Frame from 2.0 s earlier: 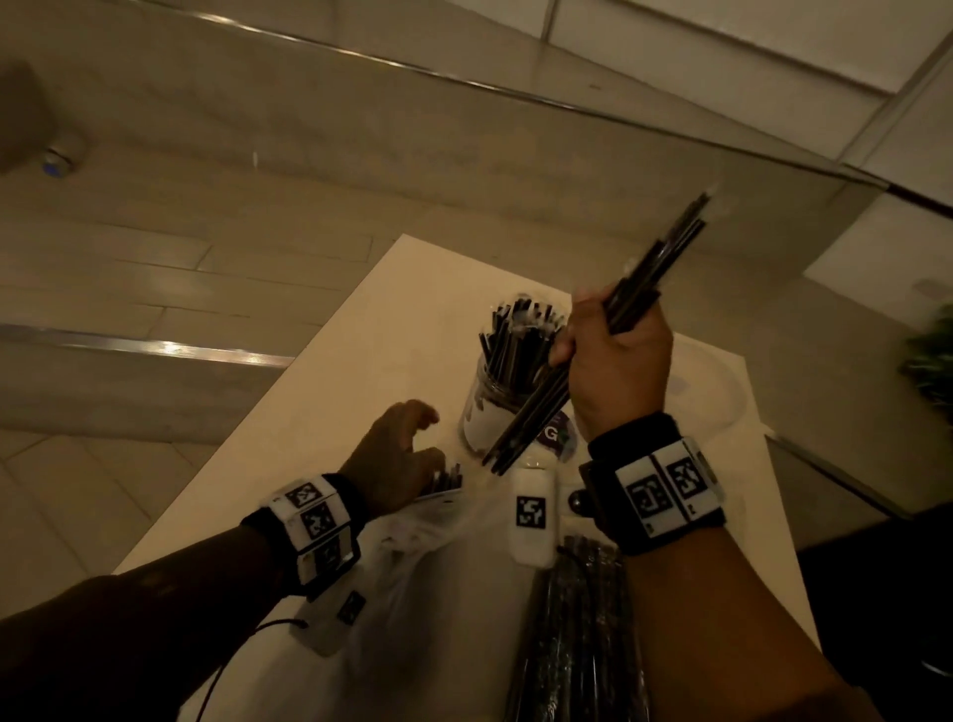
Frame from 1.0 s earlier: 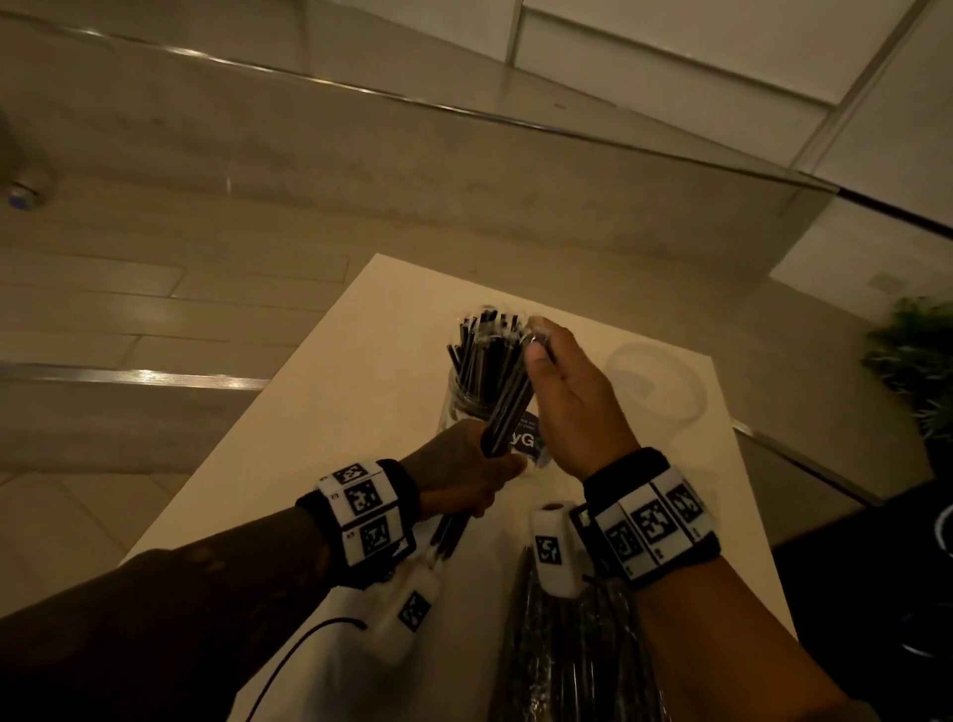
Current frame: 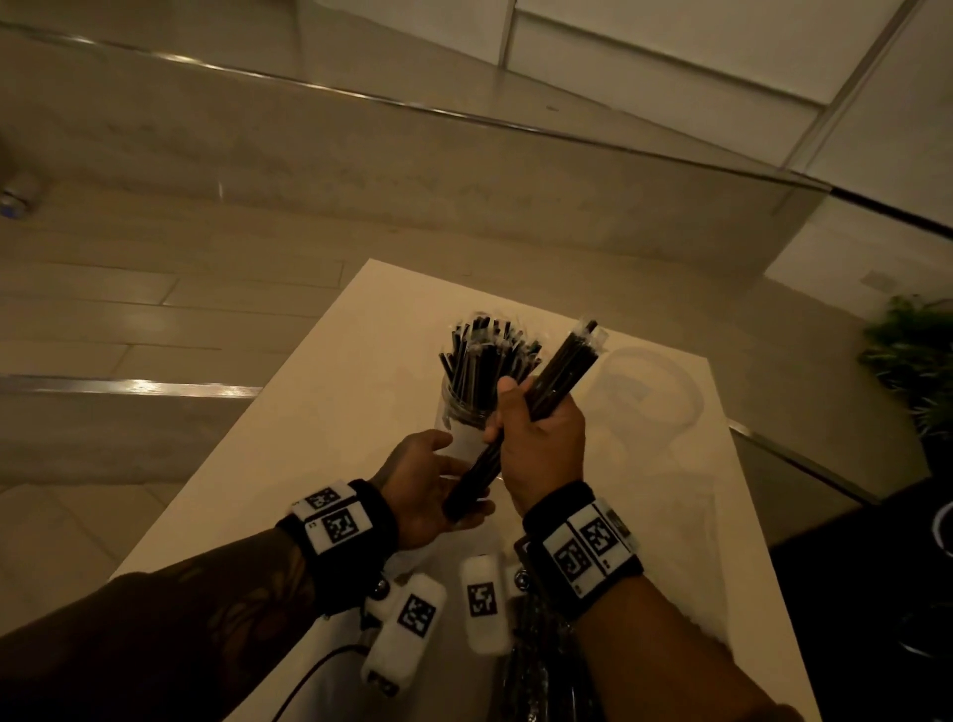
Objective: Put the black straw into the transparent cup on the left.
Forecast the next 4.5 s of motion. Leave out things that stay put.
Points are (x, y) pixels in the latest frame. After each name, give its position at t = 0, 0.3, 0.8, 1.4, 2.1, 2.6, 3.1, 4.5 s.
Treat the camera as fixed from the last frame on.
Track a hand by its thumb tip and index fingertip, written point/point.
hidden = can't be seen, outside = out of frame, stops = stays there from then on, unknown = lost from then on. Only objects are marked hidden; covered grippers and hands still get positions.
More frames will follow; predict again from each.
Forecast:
bunch of black straws: (524, 421) (580, 387) (529, 345) (477, 360) hidden hidden hidden hidden
bunch of black straws: hidden hidden hidden hidden (421, 511) (437, 486) (547, 371) (588, 326)
left hand: (453, 435)/(486, 472) (475, 432)/(478, 408) (490, 413)/(471, 414) (489, 410)/(483, 408) (399, 530)/(366, 488) (398, 507)/(379, 477) (427, 467)/(400, 442) (478, 427)/(473, 401)
right hand: (506, 378)/(508, 400) (563, 341)/(564, 368) (516, 305)/(516, 320) (474, 330)/(485, 310) (406, 512)/(432, 513) (418, 464)/(421, 471) (550, 282)/(552, 311) (590, 267)/(585, 295)

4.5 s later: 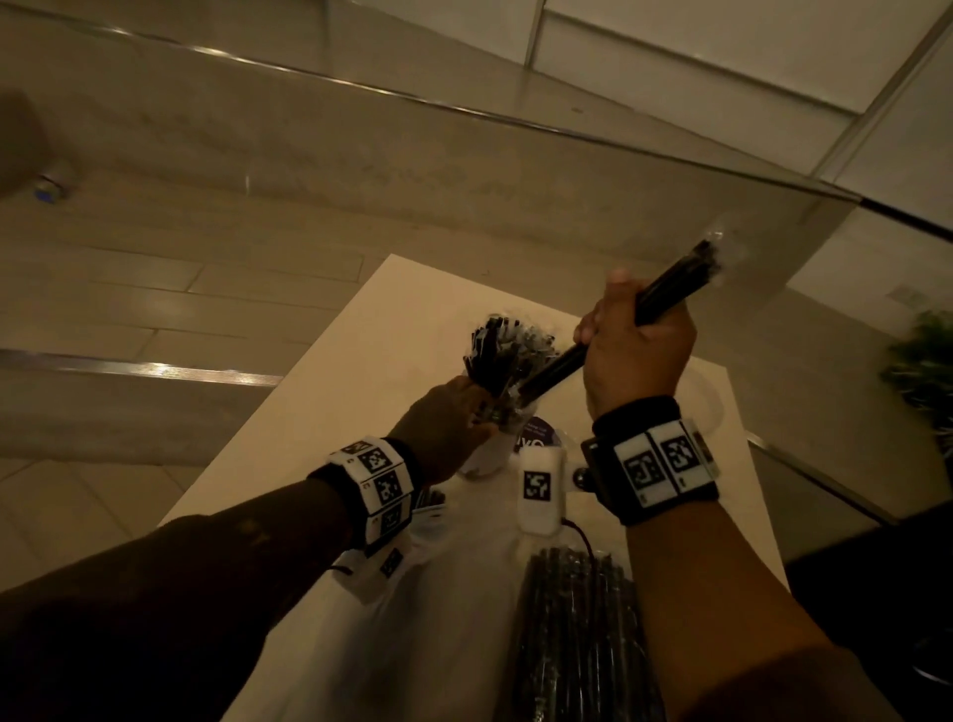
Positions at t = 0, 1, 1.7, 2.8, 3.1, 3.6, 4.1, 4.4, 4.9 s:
bunch of black straws: (614, 327) (503, 364) hidden hidden hidden hidden hidden hidden hidden
bunch of black straws: hidden hidden hidden (432, 475) (515, 398) (515, 436) (510, 441) (624, 378) (558, 354)
left hand: (496, 424)/(492, 399) (510, 410)/(493, 415) (418, 468)/(382, 448) (401, 505)/(387, 491) (410, 477)/(387, 460) (516, 472)/(495, 490) (536, 441)/(524, 467) (523, 452)/(509, 417) (505, 420)/(489, 419)
right hand: (619, 268)/(613, 296) (503, 357)/(513, 323) (446, 459)/(451, 477) (414, 442)/(412, 465) (515, 305)/(516, 342) (649, 294)/(643, 287) (553, 368)/(548, 364) (623, 331)/(612, 353) (557, 299)/(554, 313)

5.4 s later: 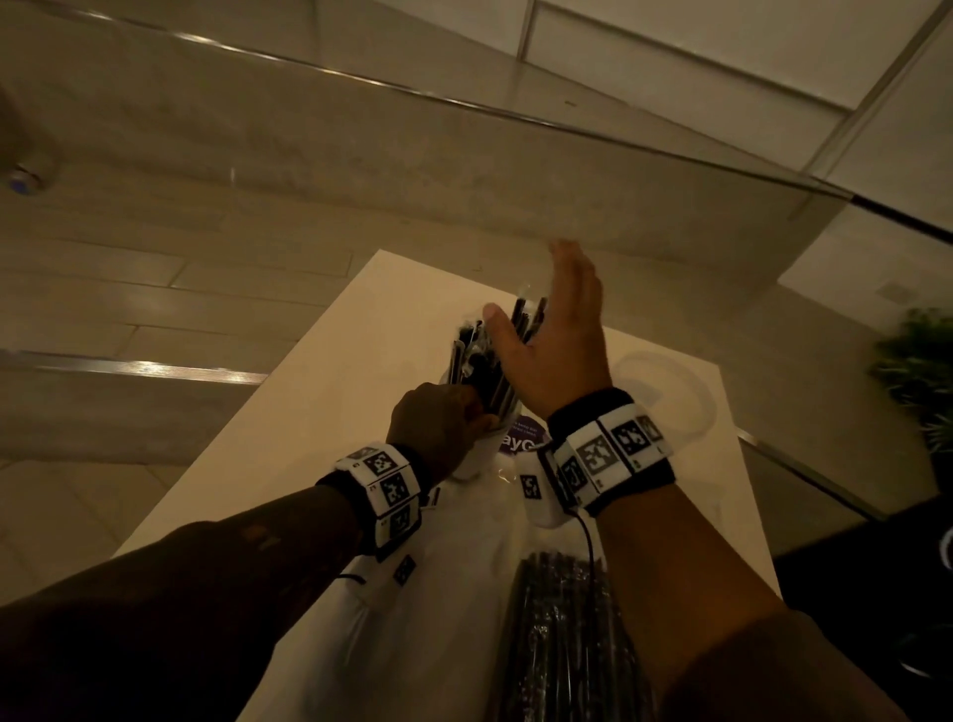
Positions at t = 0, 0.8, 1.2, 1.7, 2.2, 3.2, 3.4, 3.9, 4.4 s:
bunch of black straws: hidden hidden (407, 515) (410, 488) (495, 408) (502, 447) (566, 411) (549, 345) (509, 356)
left hand: (496, 413)/(478, 418) (403, 466)/(373, 451) (380, 515)/(360, 536) (377, 515)/(366, 517) (423, 475)/(439, 440) (529, 439)/(543, 421) (500, 452)/(494, 413) (483, 417)/(464, 426) (490, 420)/(470, 431)
right hand: (493, 304)/(545, 246) (443, 437)/(448, 457) (391, 509)/(416, 517) (401, 449)/(407, 429) (519, 307)/(517, 323) (497, 389)/(477, 407) (576, 341)/(556, 379) (554, 254)/(544, 292) (476, 330)/(503, 331)

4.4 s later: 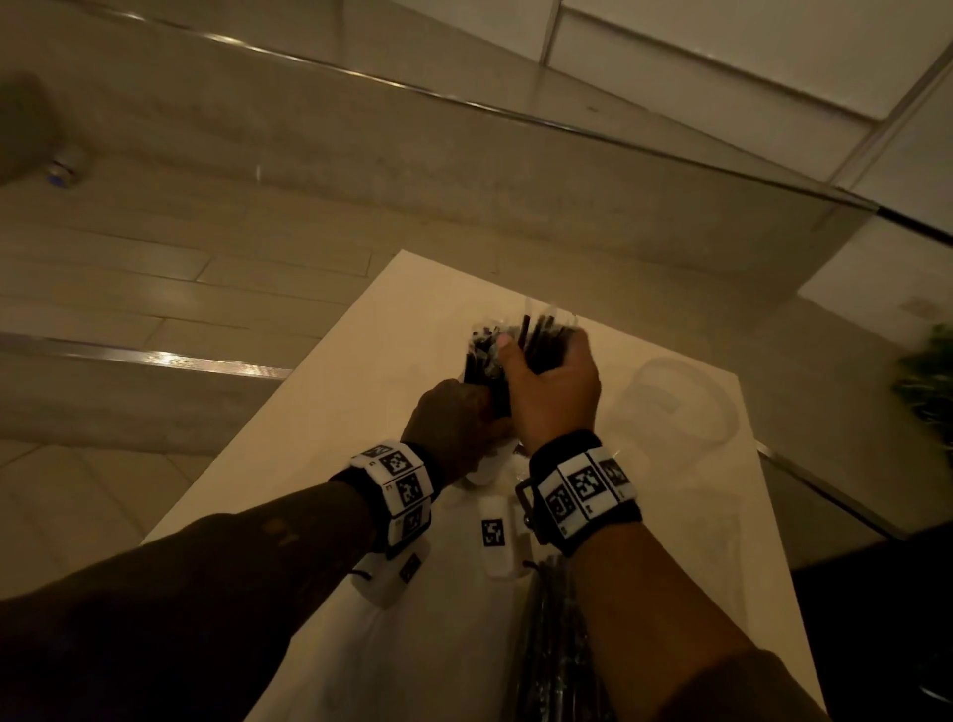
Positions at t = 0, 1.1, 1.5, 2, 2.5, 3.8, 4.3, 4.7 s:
thin bunch of black straws: hidden (412, 521) (421, 497) (434, 464) (505, 412) (599, 353) (523, 361) hidden
left hand: (513, 421)/(493, 431) (380, 512)/(367, 540) (389, 499)/(395, 489) (368, 493)/(373, 489) (392, 480)/(360, 439) (495, 418)/(487, 404) (503, 413)/(487, 410) (503, 414)/(487, 410)
right hand: (504, 331)/(530, 333) (405, 522)/(430, 533) (385, 490)/(388, 497) (438, 400)/(438, 404) (523, 322)/(497, 345) (652, 257)/(600, 323) (513, 322)/(506, 343) (494, 316)/(502, 279)

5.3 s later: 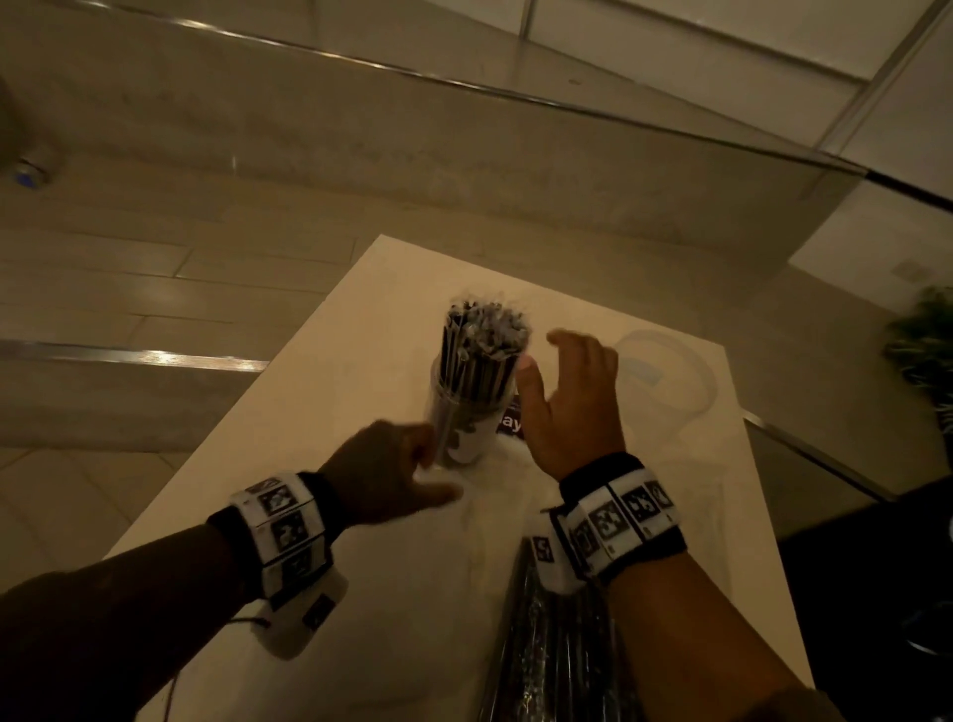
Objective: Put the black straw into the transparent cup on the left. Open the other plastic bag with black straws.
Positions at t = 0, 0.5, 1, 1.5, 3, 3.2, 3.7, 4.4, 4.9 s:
clear plastic bag full of black straws: (560, 637) (560, 637) (590, 671) (636, 665) (629, 682) (636, 686) (625, 670) (625, 659) (628, 659)
left hand: (463, 489)/(431, 465) (447, 556)/(424, 531) (629, 470)/(546, 434) (697, 456)/(678, 490) (709, 482)/(707, 535) (694, 467)/(683, 497) (619, 470)/(602, 490) (622, 452)/(628, 475) (717, 490)/(656, 508)
right hand: (526, 358)/(543, 339) (592, 522)/(623, 500) (636, 524)/(637, 542) (712, 483)/(706, 517) (652, 500)/(656, 536) (674, 483)/(689, 530) (752, 544)/(772, 584) (755, 492)/(737, 540) (782, 480)/(774, 515)

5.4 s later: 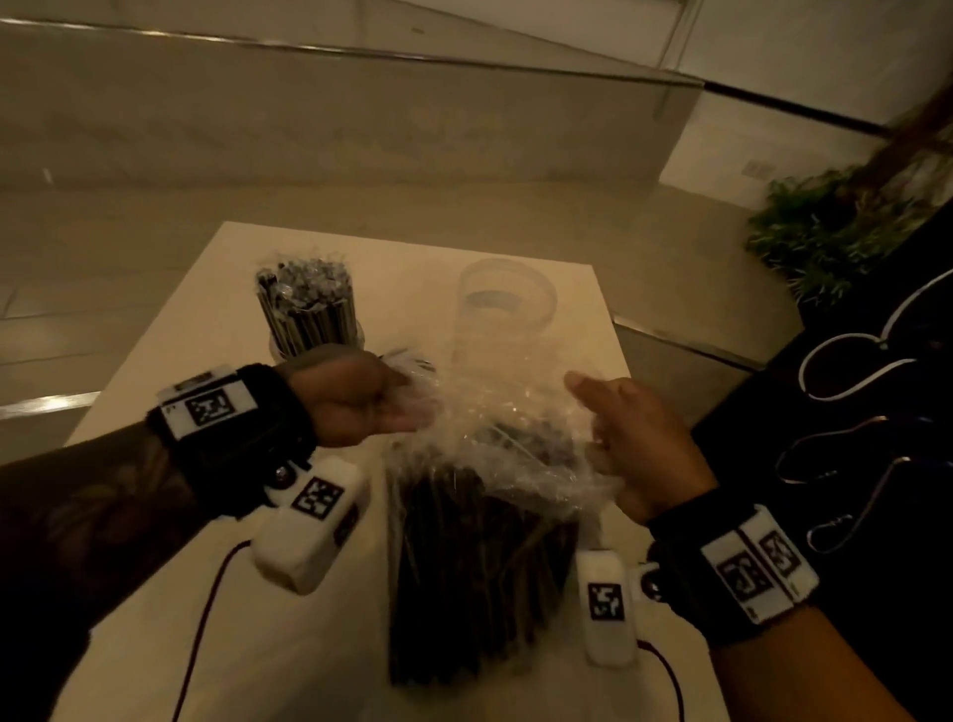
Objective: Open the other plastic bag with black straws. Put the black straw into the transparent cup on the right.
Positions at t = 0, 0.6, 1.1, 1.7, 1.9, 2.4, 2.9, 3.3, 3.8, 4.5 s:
clear plastic bag full of black straws: (484, 533) (479, 515) (498, 527) (450, 583) (451, 584) (452, 585) (455, 583) (478, 580) stops
bunch of black straws: hidden hidden hidden hidden hidden (477, 469) (478, 449) (491, 430) (494, 340) (468, 384)
left hand: (408, 382)/(439, 393) (466, 357)/(427, 373) (412, 424)/(442, 417) (423, 454)/(416, 434) (452, 545)/(451, 477) (459, 514)/(457, 481) (484, 525)/(471, 460) (475, 531)/(479, 475) (459, 390)/(449, 353) (494, 405)/(469, 406)
right hand: (570, 375)/(590, 400) (514, 413)/(559, 392) (553, 396)/(540, 394) (463, 483)/(489, 476) (472, 494)/(475, 478) (453, 470)/(500, 482) (459, 433)/(481, 429) (464, 388)/(473, 377) (516, 243)/(534, 237) (519, 265)/(473, 283)

